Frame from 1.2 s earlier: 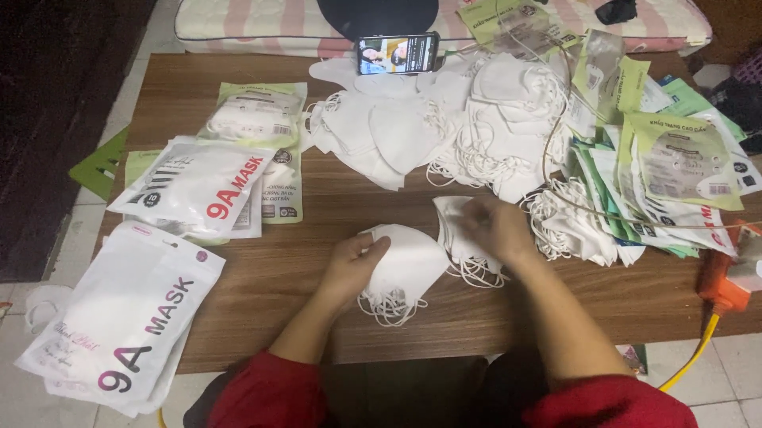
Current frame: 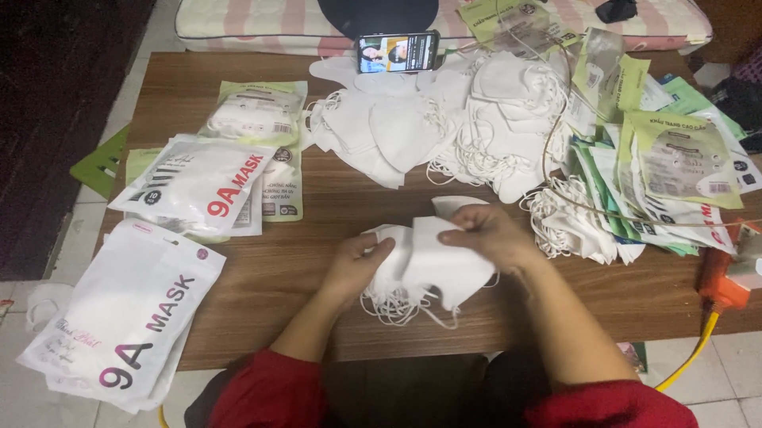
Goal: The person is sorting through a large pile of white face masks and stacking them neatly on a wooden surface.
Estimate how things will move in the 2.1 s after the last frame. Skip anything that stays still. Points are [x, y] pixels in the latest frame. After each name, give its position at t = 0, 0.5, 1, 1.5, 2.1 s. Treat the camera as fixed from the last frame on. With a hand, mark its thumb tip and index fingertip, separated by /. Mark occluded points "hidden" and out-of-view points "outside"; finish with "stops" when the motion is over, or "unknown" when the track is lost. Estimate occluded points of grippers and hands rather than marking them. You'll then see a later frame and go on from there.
stack of white face masks: [393, 269] [411, 274] [408, 271] [398, 264] [394, 263]
white folded face mask: [449, 260] [423, 268] [416, 264] [404, 256] [399, 254]
white folded face mask: [462, 208] [462, 208] [462, 208] [468, 231] [455, 258]
right hand: [443, 244]/[447, 234] [420, 249]/[426, 243] [429, 242]/[433, 231] [473, 232]/[476, 209] [457, 245]/[457, 231]

